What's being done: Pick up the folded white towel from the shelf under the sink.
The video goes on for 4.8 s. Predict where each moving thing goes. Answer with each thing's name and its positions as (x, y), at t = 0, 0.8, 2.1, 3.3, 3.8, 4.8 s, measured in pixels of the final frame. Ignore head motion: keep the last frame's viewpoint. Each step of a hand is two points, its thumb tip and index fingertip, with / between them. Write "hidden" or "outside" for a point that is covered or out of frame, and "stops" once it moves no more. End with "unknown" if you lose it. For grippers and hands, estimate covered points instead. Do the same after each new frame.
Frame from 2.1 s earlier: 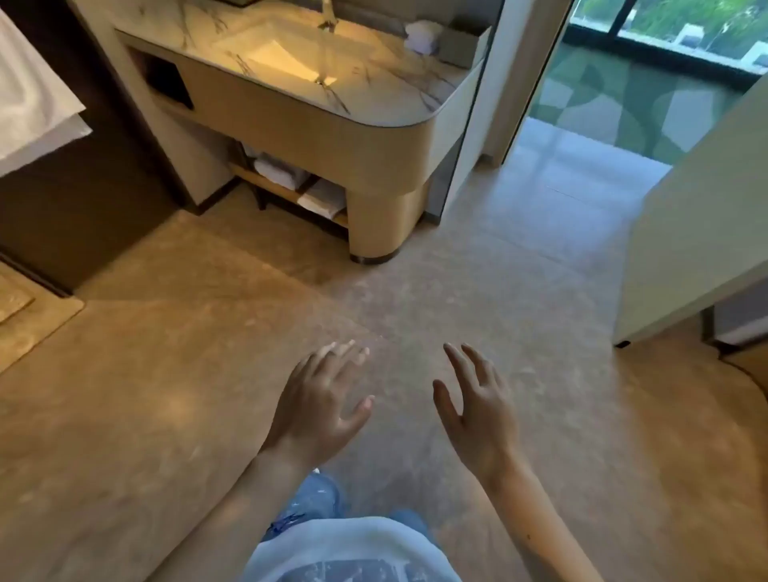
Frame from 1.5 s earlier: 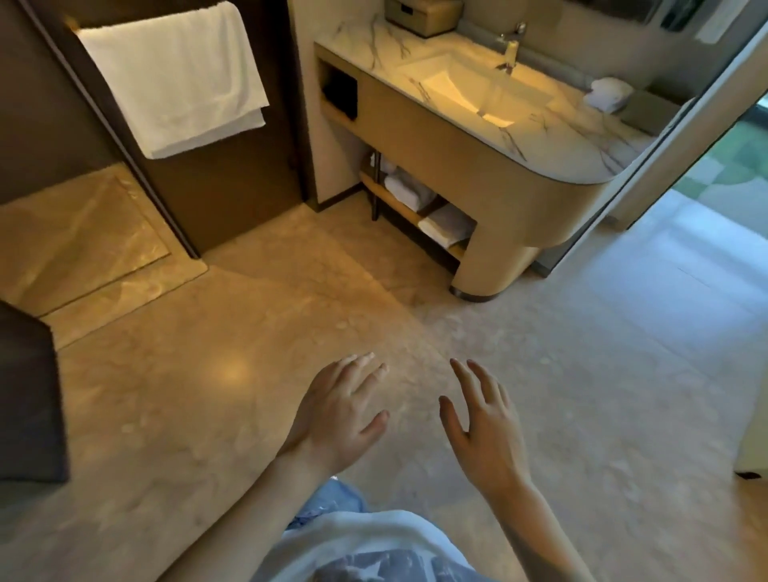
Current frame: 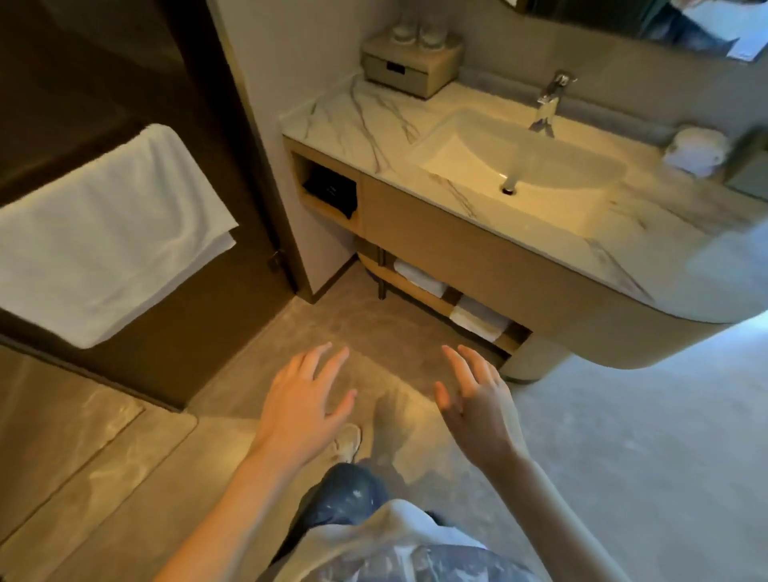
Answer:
white towel: (479, 318) (479, 318) (479, 318) (461, 338) (443, 352) (553, 126)
left hand: (354, 387)/(345, 349) (457, 295)/(468, 281) (458, 319)/(464, 308) (445, 345)/(452, 325) (423, 355)/(434, 333) (497, 150)/(527, 91)
right hand: (438, 387)/(446, 350) (477, 295)/(493, 289) (482, 328)/(491, 319) (464, 356)/(472, 345) (446, 372)/(460, 357) (555, 177)/(599, 140)

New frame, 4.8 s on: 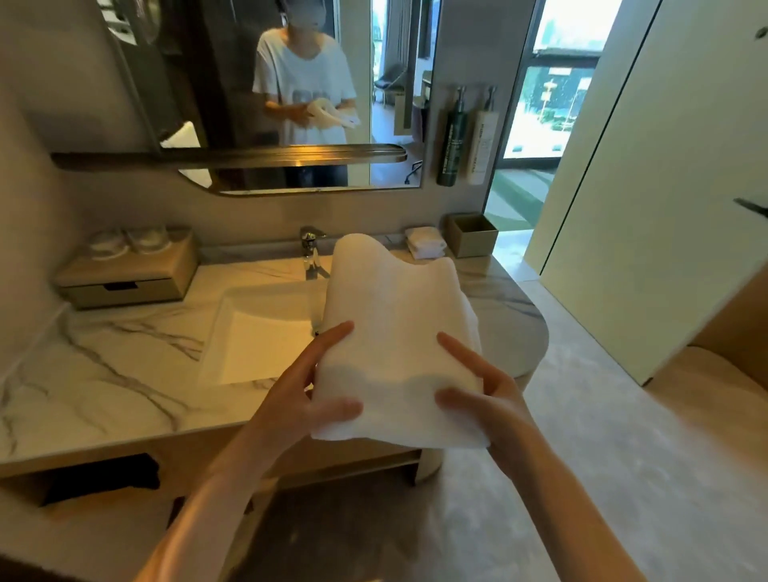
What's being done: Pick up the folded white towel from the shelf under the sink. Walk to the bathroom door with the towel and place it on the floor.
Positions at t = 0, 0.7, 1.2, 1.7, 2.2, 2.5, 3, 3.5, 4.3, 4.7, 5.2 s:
white towel: (397, 346) (408, 284) (502, 355) outside outside outside outside hidden hidden hidden hidden
left hand: (367, 404)/(349, 323) (417, 324)/(369, 285) (561, 405)/(487, 382) outside outside outside outside unknown
right hand: (432, 389)/(441, 337) (441, 303)/(426, 266) (512, 359)/(487, 321) outside outside outside outside unknown

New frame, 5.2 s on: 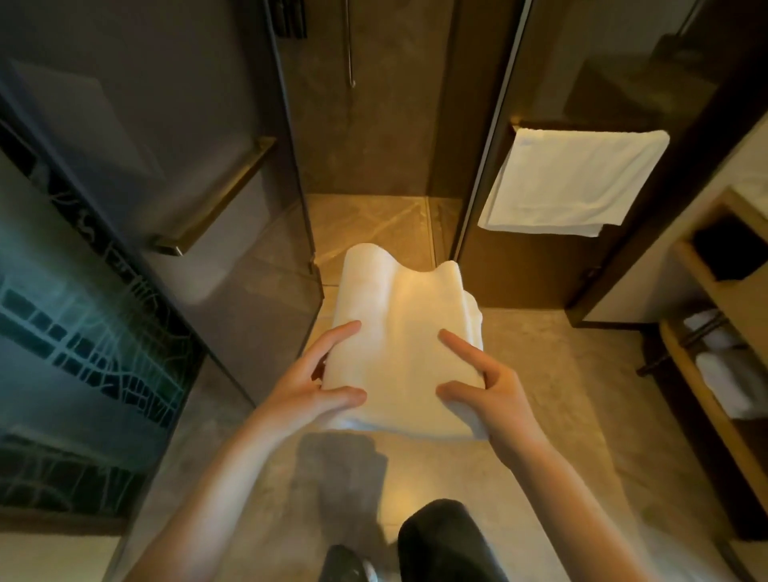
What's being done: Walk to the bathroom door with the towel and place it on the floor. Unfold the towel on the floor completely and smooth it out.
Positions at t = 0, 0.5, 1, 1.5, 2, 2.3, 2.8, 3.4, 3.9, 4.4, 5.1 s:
white towel: (401, 346) (451, 256) (435, 254) (414, 312) (404, 346) (405, 346) (405, 347) (413, 353) (415, 353) (415, 353) (407, 352)
left hand: (364, 392)/(362, 325) (427, 295)/(420, 253) (420, 277)/(409, 252) (404, 326)/(399, 308) (397, 358)/(395, 341) (398, 349)/(397, 333) (400, 348)/(399, 337) (410, 354)/(407, 342) (410, 354)/(408, 342) (410, 355)/(408, 342) (413, 329)/(419, 323)
right hand: (437, 384)/(442, 333) (476, 280)/(476, 245) (450, 267)/(451, 245) (424, 321)/(425, 307) (413, 355)/(413, 344) (413, 344)/(417, 333) (405, 349)/(407, 338) (417, 353)/(419, 341) (425, 357)/(429, 344) (426, 361)/(422, 348) (415, 357)/(406, 343)

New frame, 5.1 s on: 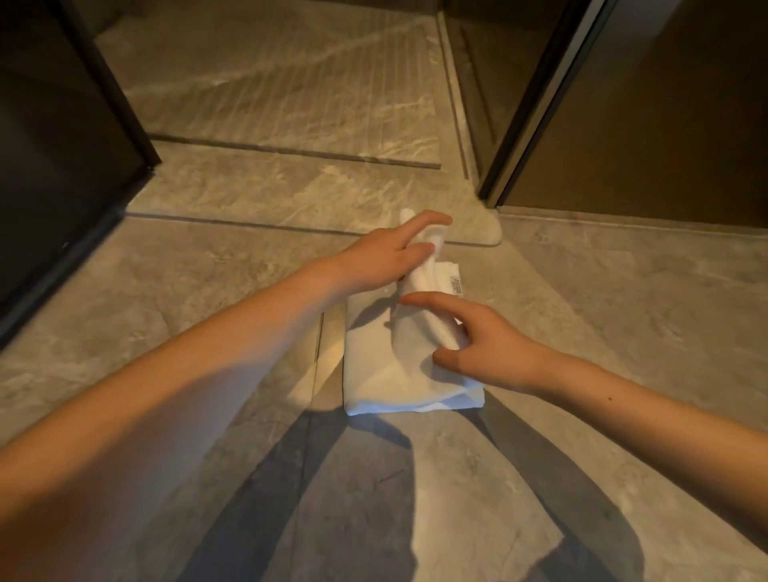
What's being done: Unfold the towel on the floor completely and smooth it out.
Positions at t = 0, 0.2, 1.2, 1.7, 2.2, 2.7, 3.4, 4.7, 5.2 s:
white towel: (402, 334) (401, 332) (338, 334) (337, 330) (323, 344) (255, 349) (160, 361) (155, 369) (151, 382)
left hand: (431, 245)/(452, 223) (426, 260)/(442, 250) (258, 271)/(259, 237) (310, 335)/(314, 301) (318, 335)/(303, 297) (235, 372)/(229, 332) (104, 452)/(99, 399) (15, 463)/(62, 409) (80, 437)/(131, 387)
right hand: (435, 355)/(401, 296) (418, 358)/(388, 295) (305, 321)/(310, 290) (339, 342)/(340, 305) (335, 330)/(329, 291) (275, 354)/(277, 303) (170, 413)/(173, 354) (161, 381)/(155, 338) (157, 322)/(147, 265)

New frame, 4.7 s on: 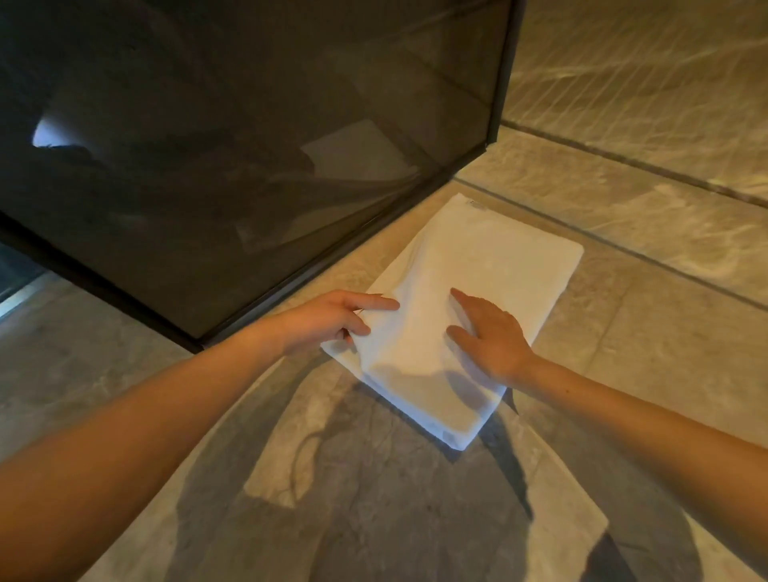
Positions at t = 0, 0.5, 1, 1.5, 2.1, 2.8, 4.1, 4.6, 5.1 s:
white towel: (456, 312) (457, 322) (491, 325) (538, 357) (536, 364) (488, 399) (461, 349) (468, 348) (476, 357)
left hand: (365, 329)/(398, 309) (418, 338)/(462, 321) (509, 359)/(553, 342) (638, 462)/(702, 467) (608, 396)/(624, 375) (581, 422)/(573, 375) (444, 305)/(444, 270) (457, 301)/(455, 267) (449, 320)/(455, 286)
right hand: (451, 323)/(455, 287) (471, 276)/(478, 227) (611, 308)/(591, 228) (758, 441)/(766, 359) (728, 396)/(762, 362) (616, 380)/(608, 326) (479, 316)/(487, 283) (494, 315)/(499, 281) (502, 325)/(504, 290)

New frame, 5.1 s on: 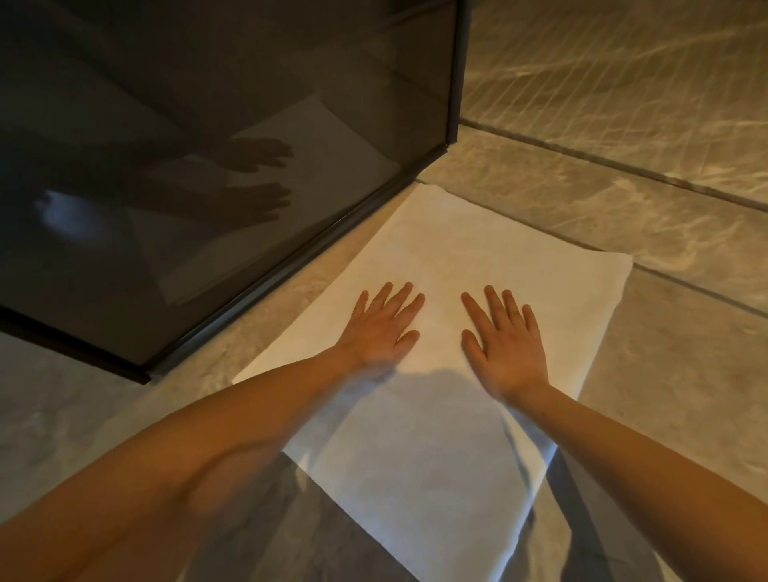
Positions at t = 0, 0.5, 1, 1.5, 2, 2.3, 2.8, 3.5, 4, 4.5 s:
white towel: (444, 366) (446, 364) (445, 365) (444, 366) (442, 366) (443, 368) (435, 371) (437, 372) (463, 377) (548, 410)
left hand: (414, 329)/(420, 292) (318, 366)/(324, 334) (311, 361)/(314, 313) (311, 352)/(312, 311) (314, 345)/(321, 301) (312, 344)/(326, 321) (353, 345)/(383, 302) (408, 370)/(446, 324) (523, 430)/(575, 378) (704, 559)/outside
right hand: (468, 331)/(469, 294) (469, 332)/(470, 295) (469, 332)/(471, 297) (469, 331)/(471, 297) (468, 331)/(470, 297) (468, 332)/(472, 295) (461, 296)/(463, 280) (509, 290)/(494, 228) (656, 340)/(652, 243) outside

